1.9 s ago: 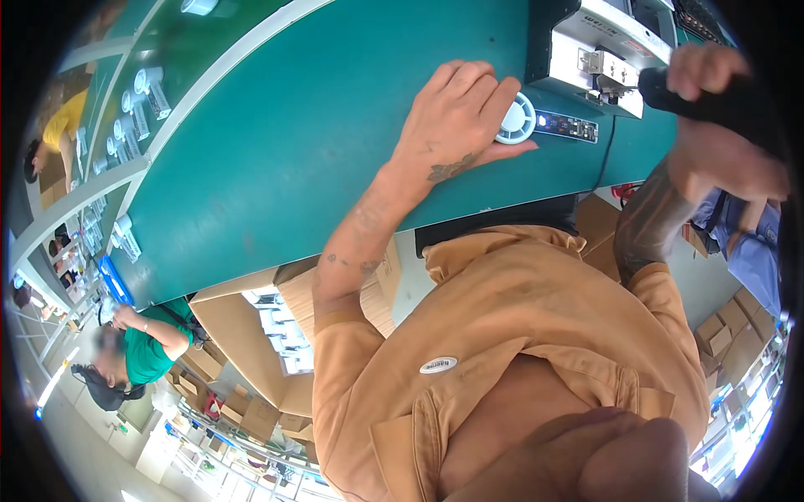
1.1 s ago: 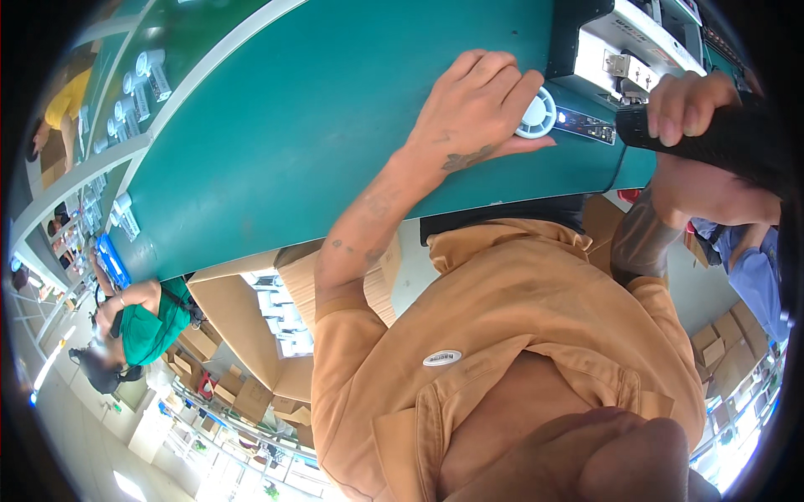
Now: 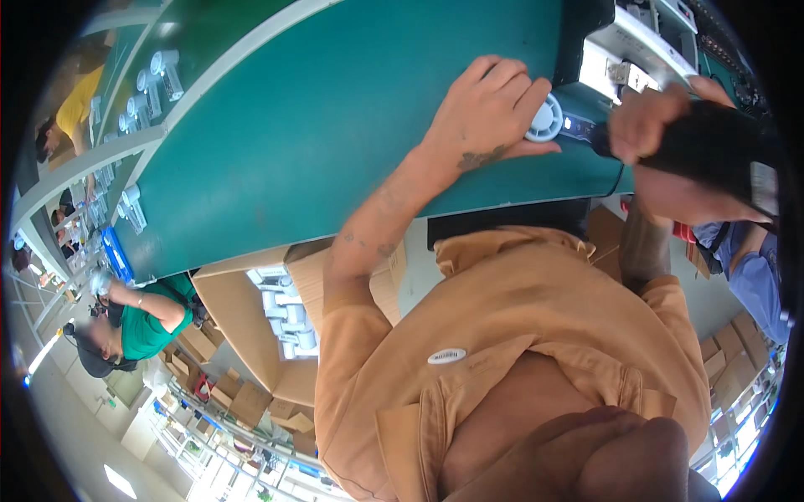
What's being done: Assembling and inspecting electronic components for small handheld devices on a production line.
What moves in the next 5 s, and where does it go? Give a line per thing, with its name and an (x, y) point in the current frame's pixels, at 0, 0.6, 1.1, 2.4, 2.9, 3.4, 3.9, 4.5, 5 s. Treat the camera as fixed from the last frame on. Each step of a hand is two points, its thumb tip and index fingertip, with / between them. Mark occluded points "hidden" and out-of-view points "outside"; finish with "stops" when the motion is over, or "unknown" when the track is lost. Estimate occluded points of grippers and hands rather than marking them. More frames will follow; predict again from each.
black electric screwdriver: (697, 148) (763, 212) (679, 169) (721, 140) (707, 131) (706, 135) (720, 107) (709, 144) (711, 190)
white handheld fan with exposed circuit board: (562, 123) (411, 36) outside outside stops
white handheld fan with exposed circuit board: hidden hidden outside (545, 125) (548, 122) (551, 123) (554, 122) stops
left hand: (549, 144)/(546, 90) (408, 62)/(384, 8) outside (546, 140)/(561, 112) (545, 137)/(567, 125) (550, 135)/(570, 124) (551, 132)/(574, 123) (558, 131)/(575, 121) (558, 129)/(577, 119)

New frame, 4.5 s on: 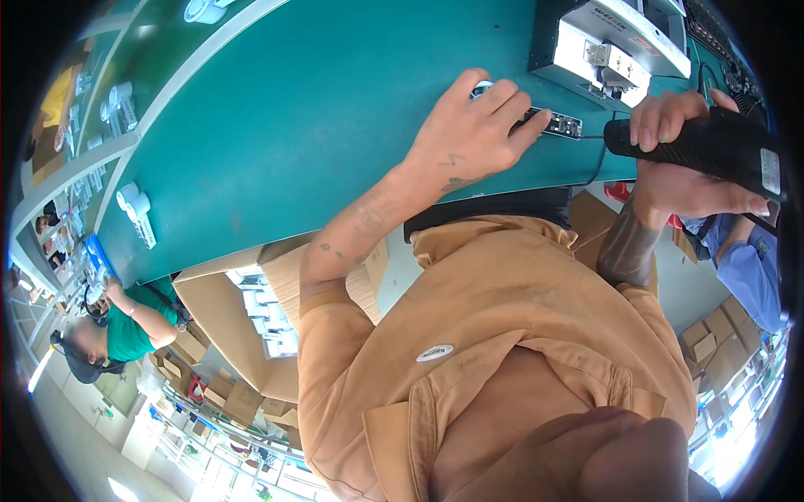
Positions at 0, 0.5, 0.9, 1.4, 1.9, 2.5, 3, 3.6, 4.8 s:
black electric screwdriver: (697, 144) (695, 201) (715, 88) (712, 84) (708, 78) (669, 82) (654, 72) (675, 102) (663, 116)
white handheld fan with exposed circuit board: (521, 114) (521, 111) (537, 115) stops
left hand: (518, 127)/(537, 116) (518, 126)/(540, 114) (553, 134)/(565, 110) (541, 135)/(542, 82) (546, 145)/(547, 78) (546, 138)/(550, 70) (534, 131)/(541, 66) (540, 127)/(549, 90) (532, 125)/(541, 88)
right hand: (753, 249)/(717, 84) (730, 300)/(733, 154) unknown

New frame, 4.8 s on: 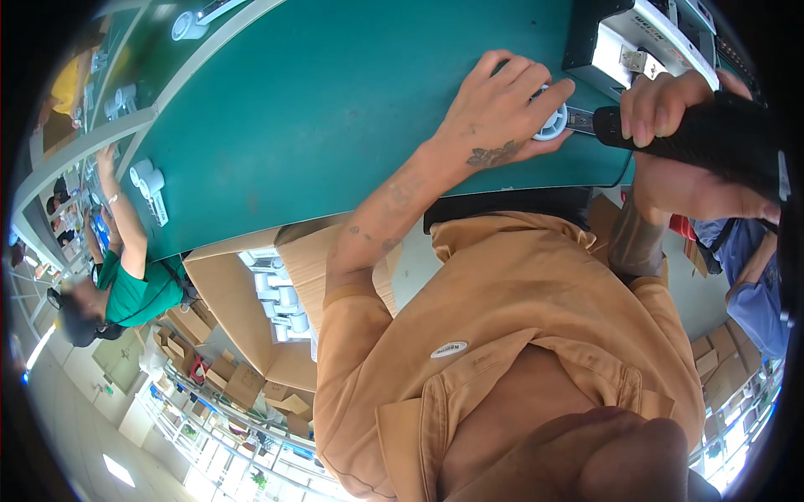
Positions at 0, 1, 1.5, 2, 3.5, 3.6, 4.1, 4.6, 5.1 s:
black electric screwdriver: (697, 136) (709, 136) (699, 135) (693, 128) (733, 146) (731, 146) (729, 153) (723, 162) (744, 119)
white handheld fan with exposed circuit board: (568, 118) (565, 115) outside outside hidden hidden hidden hidden hidden
white handheld fan with exposed circuit board: hidden hidden hidden hidden (538, 103) (537, 104) (540, 105) (537, 103) (576, 127)
left hand: (558, 128)/(571, 90) (544, 127)/(549, 89) outside unknown
right hand: (767, 254)/(727, 65) (758, 248)/(703, 78) (726, 132)/(707, 104) (722, 130)/(696, 99) unknown

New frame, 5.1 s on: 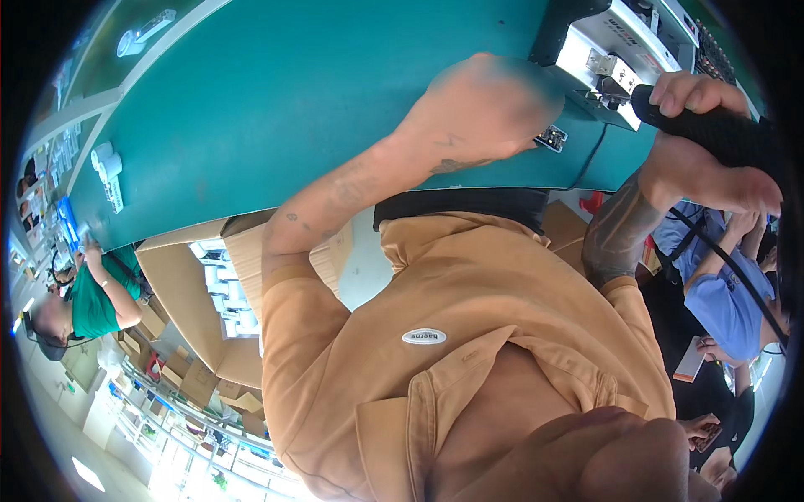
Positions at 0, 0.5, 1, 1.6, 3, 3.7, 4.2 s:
black electric screwdriver: (714, 129) (692, 182) (687, 184) (689, 198) (725, 150) (670, 115) (663, 116)
white handheld fan with exposed circuit board: (534, 129) (541, 132) (543, 134) (544, 135) (568, 141) (537, 127) (529, 123)
left hand: (522, 127)/(538, 109) (516, 136)/(526, 108) (516, 136)/(527, 108) (518, 135)/(528, 107) (538, 143)/(548, 110) (516, 144)/(521, 77) (511, 136)/(523, 83)
right hand: (766, 249)/(703, 101) (735, 286)/(703, 132) (729, 287)/(727, 149) (725, 285)/(740, 163) unknown

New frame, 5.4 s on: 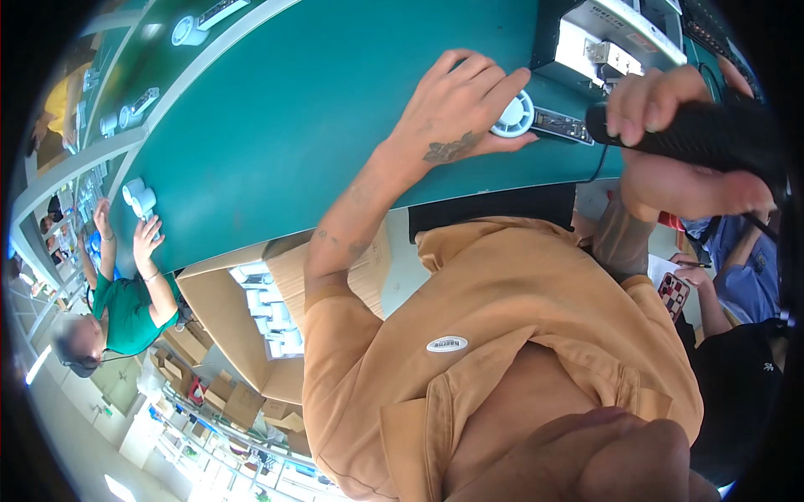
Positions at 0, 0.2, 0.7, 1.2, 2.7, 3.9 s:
black electric screwdriver: (691, 132) (671, 108) (665, 118) (689, 118) (643, 117) (635, 110)
white handheld fan with exposed circuit board: (534, 119) (536, 119) (536, 120) (513, 106) outside outside
left hand: (525, 132)/(528, 77) (526, 134)/(528, 78) (522, 139)/(526, 87) (497, 126)/(501, 75) outside outside
right hand: (762, 244)/(720, 55) (751, 217)/(680, 21) (701, 207)/(620, 35) (726, 132)/(660, 59) (668, 117)/(635, 79) (660, 108)/(626, 79)

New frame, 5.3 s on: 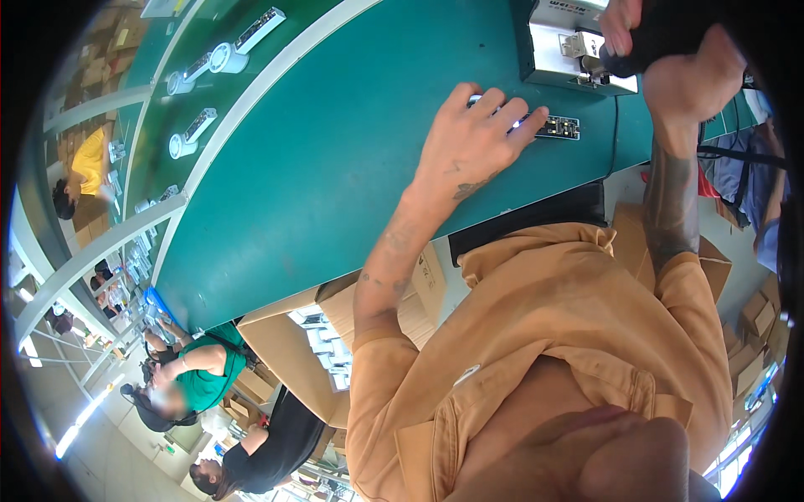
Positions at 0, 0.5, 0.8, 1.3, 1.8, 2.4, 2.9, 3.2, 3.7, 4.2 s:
black electric screwdriver: (672, 31) (670, 83) (670, 91) (688, 111) (672, 44) (685, 100) (683, 98) (678, 95) (673, 95) (656, 85)
white handheld fan with exposed circuit board: (523, 122) (523, 119) (524, 119) (528, 116) (528, 111) (535, 107) (526, 102) (524, 99) (518, 95) (516, 92)
left hand: (519, 130)/(538, 114) (522, 128)/(542, 112) (525, 127)/(548, 111) (522, 123)/(549, 107) (525, 117)/(549, 103) (526, 116)/(555, 100) (518, 112)/(544, 93) (520, 108)/(535, 92) (514, 105)/(530, 88) (510, 102)/(529, 84)

